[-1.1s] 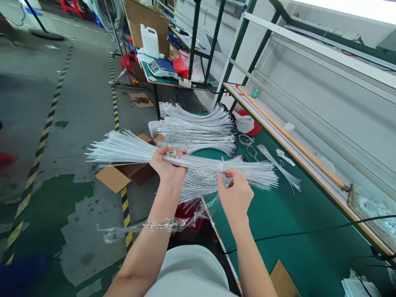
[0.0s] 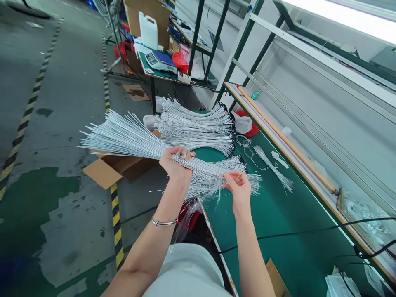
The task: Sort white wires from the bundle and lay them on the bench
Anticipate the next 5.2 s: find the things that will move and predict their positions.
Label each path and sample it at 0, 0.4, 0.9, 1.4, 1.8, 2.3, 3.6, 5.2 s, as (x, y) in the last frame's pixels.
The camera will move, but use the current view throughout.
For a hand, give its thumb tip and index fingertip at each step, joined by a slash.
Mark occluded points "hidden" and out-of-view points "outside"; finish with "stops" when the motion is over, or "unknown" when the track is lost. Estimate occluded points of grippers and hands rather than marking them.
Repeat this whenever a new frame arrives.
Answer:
clear plastic wrap strip: (201, 202) (212, 196) (212, 199) (215, 188) (219, 190) (218, 198) (226, 202) (227, 192)
left hand: (165, 138)/(176, 146) (169, 139)/(178, 149) (173, 144)/(171, 155) (174, 147)/(170, 155) (178, 148)/(175, 157) (179, 150)/(177, 159) (180, 144)/(178, 155) (181, 146)/(179, 155)
right hand: (224, 173)/(231, 176) (222, 171)/(227, 176) (220, 186)/(219, 188) (215, 190)/(212, 198) (228, 179)/(226, 179) (229, 178)/(227, 178) (229, 180)/(230, 178) (225, 176)/(229, 177)

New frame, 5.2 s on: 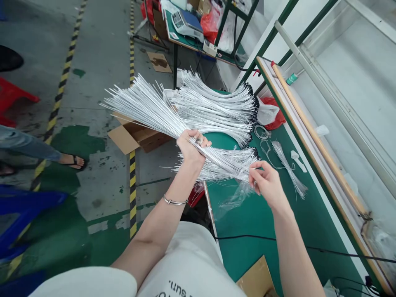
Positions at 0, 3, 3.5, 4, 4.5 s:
bundle of plain white wires: (186, 135) hidden (294, 255) hidden hidden
right hand: (240, 173)/(243, 175) outside outside/(302, 263) (277, 242)/(266, 245) (281, 203)/(273, 199)

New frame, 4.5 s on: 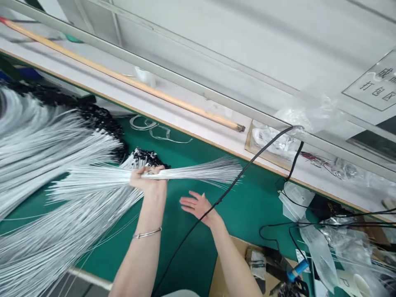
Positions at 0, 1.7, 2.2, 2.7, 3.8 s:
bundle of plain white wires: hidden (212, 204) (210, 206) (209, 203) (199, 203)
smaller white wire bundle with black connectors: (90, 216) (90, 216) (113, 195) (171, 176) (171, 176)
right hand: (198, 187)/(191, 190) (251, 206)/(248, 205) (251, 206)/(249, 205) unknown

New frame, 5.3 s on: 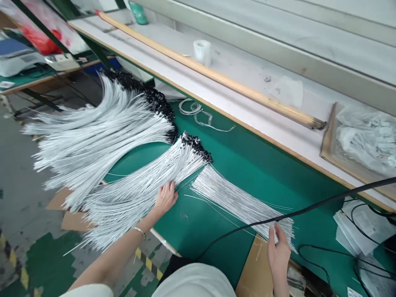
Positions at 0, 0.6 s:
smaller white wire bundle with black connectors: (145, 186) (132, 184)
left hand: (179, 189)/(176, 183) (168, 173)/(165, 168)
right hand: (272, 225)/(275, 223) (271, 243)/(272, 243)

